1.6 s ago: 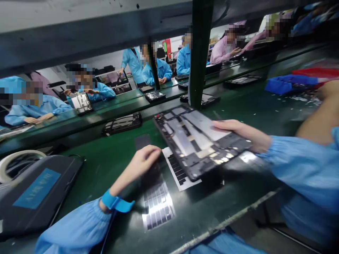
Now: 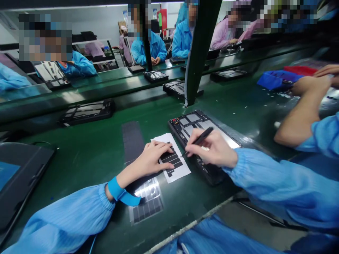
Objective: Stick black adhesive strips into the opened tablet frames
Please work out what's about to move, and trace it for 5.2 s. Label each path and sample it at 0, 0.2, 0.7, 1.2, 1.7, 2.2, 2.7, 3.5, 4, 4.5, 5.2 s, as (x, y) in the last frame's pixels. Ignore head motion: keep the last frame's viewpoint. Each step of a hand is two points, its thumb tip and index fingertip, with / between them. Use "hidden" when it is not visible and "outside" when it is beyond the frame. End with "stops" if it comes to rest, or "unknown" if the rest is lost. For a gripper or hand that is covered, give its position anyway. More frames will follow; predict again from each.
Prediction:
black tweezers: (200, 140) (206, 131) (203, 133) (205, 139) (198, 119) (138, 139) (138, 137) (188, 120) stops
left hand: (175, 168)/(173, 154) (180, 154)/(178, 149) (178, 153)/(182, 148) (177, 152)/(183, 150) (167, 142)/(173, 140) (132, 155)/(131, 150) (133, 153)/(132, 150) (181, 157)/(184, 143) (180, 158)/(184, 148) (179, 157)/(187, 155) (182, 163)/(189, 164)
right hand: (184, 148)/(189, 149) (194, 129)/(204, 135) (191, 135)/(197, 139) (193, 141)/(197, 145) (182, 128)/(185, 127) (131, 143)/(134, 145) (131, 144)/(134, 145) (182, 125)/(185, 129) (182, 122)/(185, 127) (182, 122)/(186, 127) (185, 120)/(188, 124)

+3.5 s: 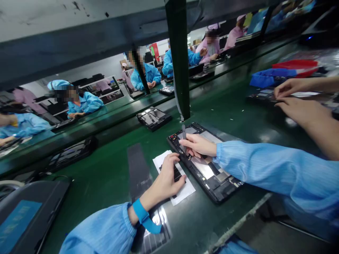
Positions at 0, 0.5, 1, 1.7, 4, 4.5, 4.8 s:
opened black tablet frame: (206, 162) (206, 162) (206, 162) (206, 162) (128, 126) (123, 130) (110, 136)
opened black tablet frame: (154, 117) (154, 117) (154, 117) (154, 117) hidden (184, 128) (214, 153)
black tweezers: (184, 137) (184, 136) (185, 136) (186, 136) hidden hidden (263, 147)
left hand: (184, 176)/(183, 161) (183, 176)/(183, 166) (181, 176)/(188, 173) (185, 182)/(192, 183) (109, 130)/(113, 129) (119, 127)/(122, 127) (159, 147)/(155, 140)

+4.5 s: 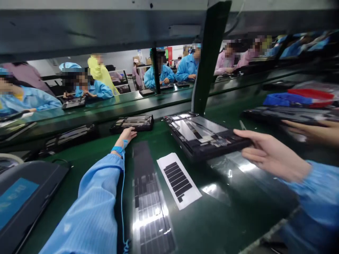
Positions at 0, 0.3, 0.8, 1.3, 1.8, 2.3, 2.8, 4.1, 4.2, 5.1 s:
opened black tablet frame: (132, 124) (118, 128) stops
opened black tablet frame: (204, 134) (232, 166) (218, 175) stops
black tweezers: hidden (287, 169) (259, 170) (195, 191) (213, 150) (213, 158) (224, 162) (149, 167) (148, 168) (197, 145)
left hand: (129, 121)/(131, 121) (170, 148)/(168, 141) (179, 195)/(175, 181) (182, 198)/(175, 180) (191, 188)/(183, 175) (190, 181)/(198, 170) (188, 181)/(201, 180) (143, 183)/(139, 171) (143, 183)/(139, 171) (191, 186)/(191, 184)
right hand: (234, 134)/(249, 140) (270, 175)/(289, 189) (238, 169)/(232, 184) (188, 205)/(186, 202) (201, 153)/(208, 158) (201, 161)/(208, 166) (207, 162)/(212, 168) (143, 175)/(144, 176) (142, 176)/(143, 177) (193, 150)/(196, 155)

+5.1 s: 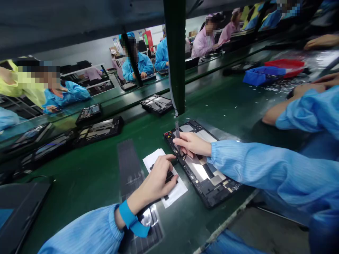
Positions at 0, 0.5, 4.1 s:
opened black tablet frame: (202, 164) (202, 164) (65, 199)
black tweezers: (177, 135) (178, 135) (168, 140)
left hand: (175, 176)/(174, 174) (175, 176)/(176, 178) (54, 184)/(40, 188)
right hand: (173, 141)/(178, 145) (173, 140)/(177, 143) (164, 142)/(166, 141)

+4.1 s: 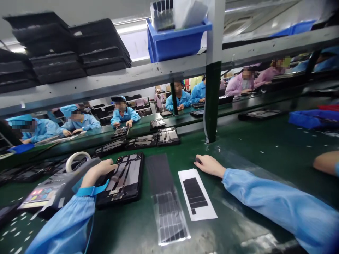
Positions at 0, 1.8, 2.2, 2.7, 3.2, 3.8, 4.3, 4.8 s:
opened black tablet frame: (168, 136) (233, 180) (219, 173) stops
black tweezers: (199, 160) (286, 188) (236, 178) (209, 195) (210, 194) (220, 162) (221, 164) (229, 161)
left hand: (122, 165)/(118, 164) (199, 208)/(201, 194) (200, 203)/(203, 195) (200, 209)/(202, 197) (201, 210)/(203, 196) (207, 201)/(204, 192) (200, 185)/(206, 178) (204, 190)/(211, 194)
right hand: (195, 161)/(196, 162) (270, 187)/(282, 195) (220, 172)/(219, 186) (203, 203)/(203, 201) (204, 202)/(205, 202) (209, 165)/(217, 169) (210, 164)/(219, 171) (217, 159)/(222, 165)

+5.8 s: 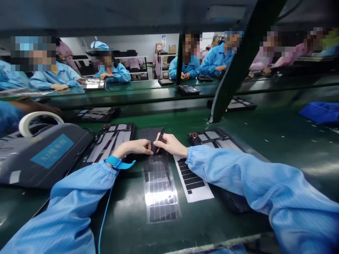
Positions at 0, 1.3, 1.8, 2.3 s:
black tweezers: (159, 140) (209, 138) (206, 136) (206, 136)
left hand: (152, 154)/(147, 153) (194, 170)/(203, 165) (195, 171)/(200, 168) (197, 174)/(204, 178)
right hand: (152, 142)/(156, 144) (202, 140)/(205, 144) (200, 137)/(203, 142) (200, 137)/(203, 141)

